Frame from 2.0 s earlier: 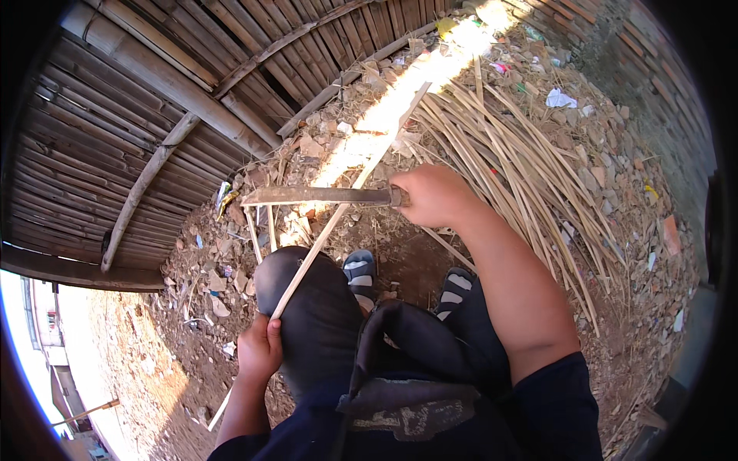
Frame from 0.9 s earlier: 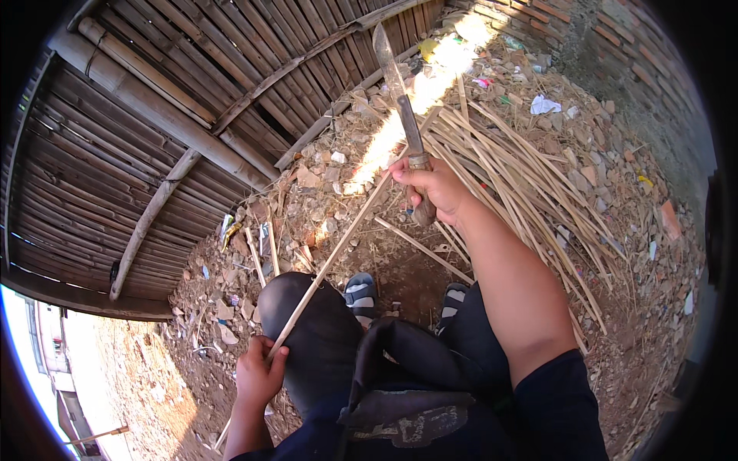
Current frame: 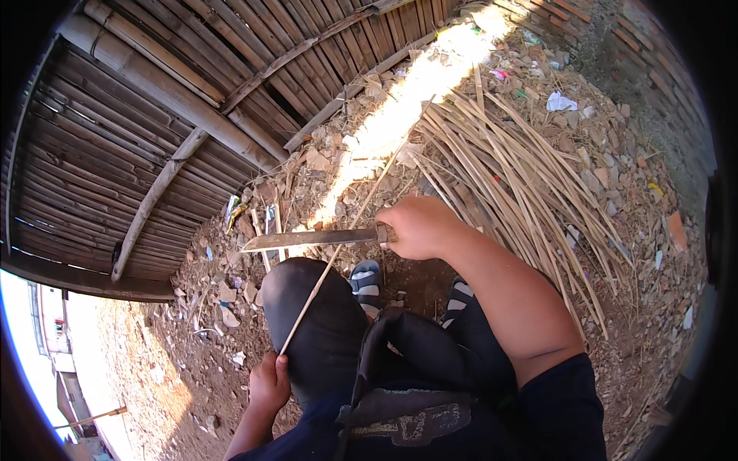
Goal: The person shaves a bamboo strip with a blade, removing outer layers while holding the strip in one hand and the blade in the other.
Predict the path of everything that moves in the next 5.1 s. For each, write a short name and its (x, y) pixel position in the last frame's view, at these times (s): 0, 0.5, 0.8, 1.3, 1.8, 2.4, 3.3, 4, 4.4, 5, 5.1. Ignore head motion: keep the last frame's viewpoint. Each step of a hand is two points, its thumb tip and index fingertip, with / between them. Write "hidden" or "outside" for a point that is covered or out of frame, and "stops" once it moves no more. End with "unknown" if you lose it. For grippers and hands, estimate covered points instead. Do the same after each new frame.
machete with wooden handle: (323, 237) (315, 247) (316, 226) (323, 232) (328, 223) (317, 241) (340, 180) (341, 194) (327, 215) (335, 180) (326, 225)
thin bamboo strip: (339, 248) (347, 242) (340, 238) (347, 248) (358, 248) (345, 251) (343, 232) (354, 238) (357, 236) (344, 227) (342, 236)
right hand: (390, 246)/(390, 231) (385, 251)/(387, 237) (384, 244)/(388, 228) (390, 240)/(394, 222) (397, 240)/(396, 223) (386, 254)/(387, 233) (405, 216)/(410, 201) (407, 221)/(404, 211) (397, 237)/(394, 215) (403, 212)/(406, 197) (398, 231)/(398, 212)

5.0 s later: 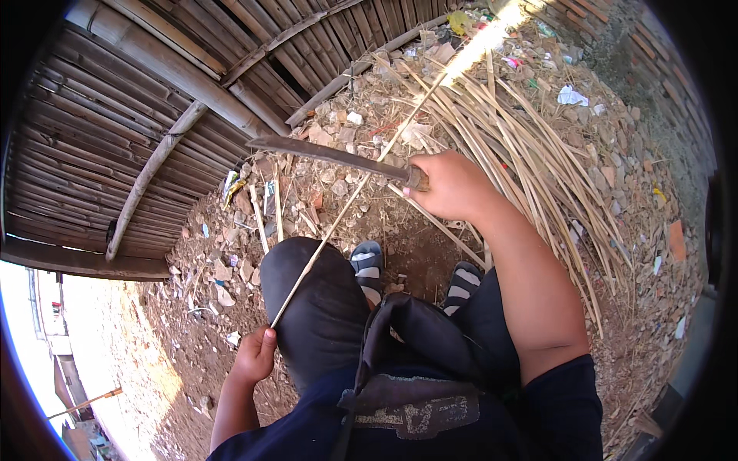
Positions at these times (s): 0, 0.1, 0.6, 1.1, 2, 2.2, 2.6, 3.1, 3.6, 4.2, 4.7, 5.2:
machete with wooden handle: (340, 158) (329, 206) (345, 175) (477, 80) (415, 63) (315, 196) (303, 213) (299, 230) (318, 178) (308, 205) (342, 158) (314, 208)
thin bamboo strip: (346, 207) (344, 217) (345, 214) (362, 213) (340, 188) (329, 212) (344, 203) (337, 213) (331, 213) (326, 222) (330, 227) (325, 240)
left hand: (273, 330)/(272, 347) (273, 332)/(270, 348) (268, 330)/(267, 349) (269, 334)/(265, 343) (288, 296)/(287, 297) (288, 296)/(287, 301) (289, 294)/(286, 306) (287, 296)/(287, 305) (289, 294)/(287, 305) (291, 295)/(286, 305) (292, 298)/(286, 301) (279, 320)/(274, 322)
right hand: (411, 194)/(414, 179) (405, 215)/(406, 194) (413, 205)/(414, 185) (448, 122)/(446, 125) (427, 141)/(432, 136) (389, 221)/(390, 195) (376, 227)/(373, 206) (379, 231)/(376, 221) (393, 213)/(387, 200) (379, 224)/(384, 206) (398, 197)/(399, 183) (383, 229)/(381, 207)

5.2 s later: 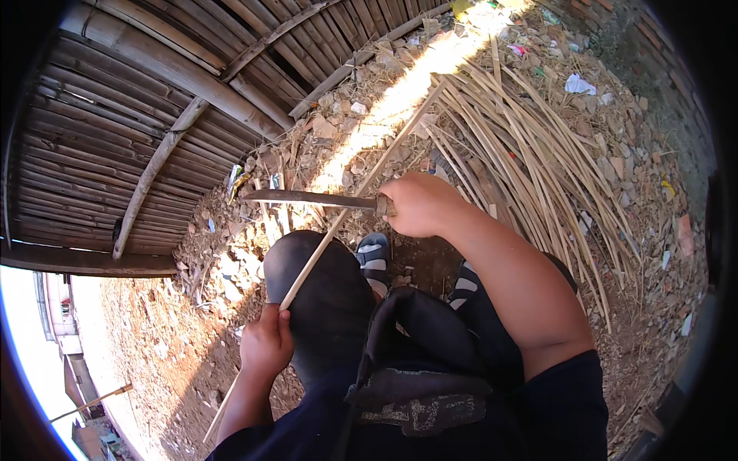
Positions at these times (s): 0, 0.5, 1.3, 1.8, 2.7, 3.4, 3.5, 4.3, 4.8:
machete with wooden handle: (321, 198) (337, 177) (321, 198) (342, 173) (331, 188) (348, 167) (341, 176) (350, 175) (330, 207)
thin bamboo strip: (332, 230) (327, 235) (330, 235) (334, 231) (332, 237) (333, 237) (333, 238) (327, 248) (316, 241)
left hand: (285, 313)/(280, 314) (284, 322)/(278, 319) (279, 325)/(274, 325) (279, 315)/(274, 315) (278, 319)/(273, 322) (273, 322)/(267, 318) (273, 324)/(267, 320) (259, 329)/(255, 328) (254, 336)/(251, 333)
right hand: (392, 220)/(389, 197) (396, 215)/(397, 200) (394, 221)/(397, 203) (415, 204)/(410, 192) (415, 198)/(407, 187) (433, 192)/(424, 180) (422, 197)/(412, 184) (429, 194)/(421, 181) (415, 204)/(408, 191)

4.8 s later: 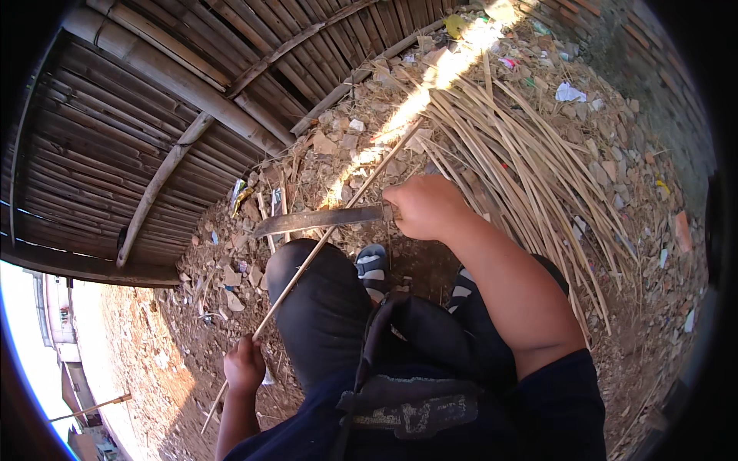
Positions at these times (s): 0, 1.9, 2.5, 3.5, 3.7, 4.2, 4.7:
machete with wooden handle: (329, 217) (463, 115) (545, 137) (548, 234) (544, 237) (539, 250) (550, 233)
thin bamboo strip: (316, 250) (285, 202) stops
left hand: (255, 342)/(252, 338) (251, 305)/(233, 298) (287, 343)/(287, 337) (309, 339)/(308, 339) stops
right hand: (408, 212)/(401, 201) (465, 143)/(474, 138) (542, 169)/(549, 164) (542, 273)/(549, 271) (537, 276)/(546, 274) (542, 289)/(549, 283) (554, 270)/(562, 267)

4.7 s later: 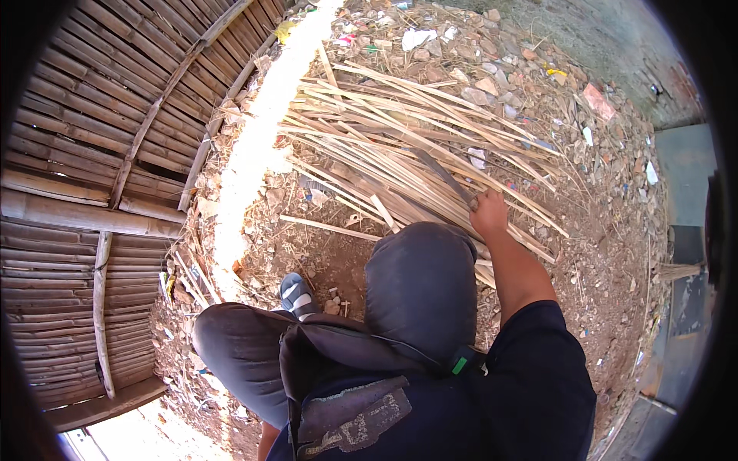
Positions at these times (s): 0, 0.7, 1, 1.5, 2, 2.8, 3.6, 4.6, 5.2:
machete with wooden handle: (447, 179) (430, 207) (430, 207) (447, 198) (410, 170) (334, 144) (218, 210) (224, 193) (243, 135)
wide flat bamboo strip: (413, 169) (413, 169) (410, 178) (408, 175) (338, 161) (267, 247) (232, 165) (244, 127) (250, 130)
left hand: (286, 384)/(287, 384) (289, 386)/(290, 388) (289, 389)/(290, 390) (263, 395)/(265, 396) (203, 327)/(194, 322) (194, 319)/(188, 317) (263, 233)/(251, 253) (253, 234)/(248, 249) (250, 234)/(239, 245)
right hand: (471, 210)/(478, 202) (452, 234)/(459, 225) (457, 234)/(465, 220) (488, 228)/(489, 217) (481, 201)/(476, 188) (421, 171)/(414, 146) (283, 204)/(281, 191) (290, 190)/(291, 176) (292, 168)/(299, 156)

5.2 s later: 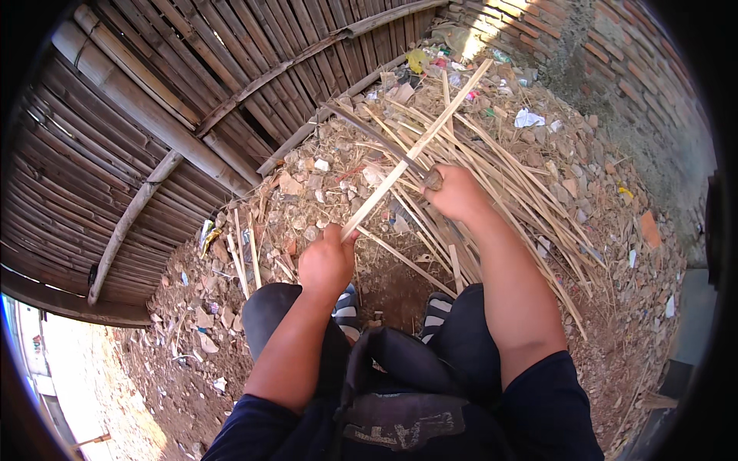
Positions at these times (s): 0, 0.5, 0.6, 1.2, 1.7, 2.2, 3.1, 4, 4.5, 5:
machete with wooden handle: (385, 143) (343, 181) (356, 170) (360, 163) (328, 199) (397, 133) (350, 176) (363, 164) (405, 127) (436, 99)
right hand: (419, 194)/(425, 187) (406, 212)/(413, 200) (408, 210)/(414, 201) (411, 207)/(414, 198) (402, 216)/(403, 206) (427, 189)/(430, 182) (405, 215)/(407, 208) (415, 202)/(421, 195) (441, 181)/(443, 175) (435, 170)/(442, 170)

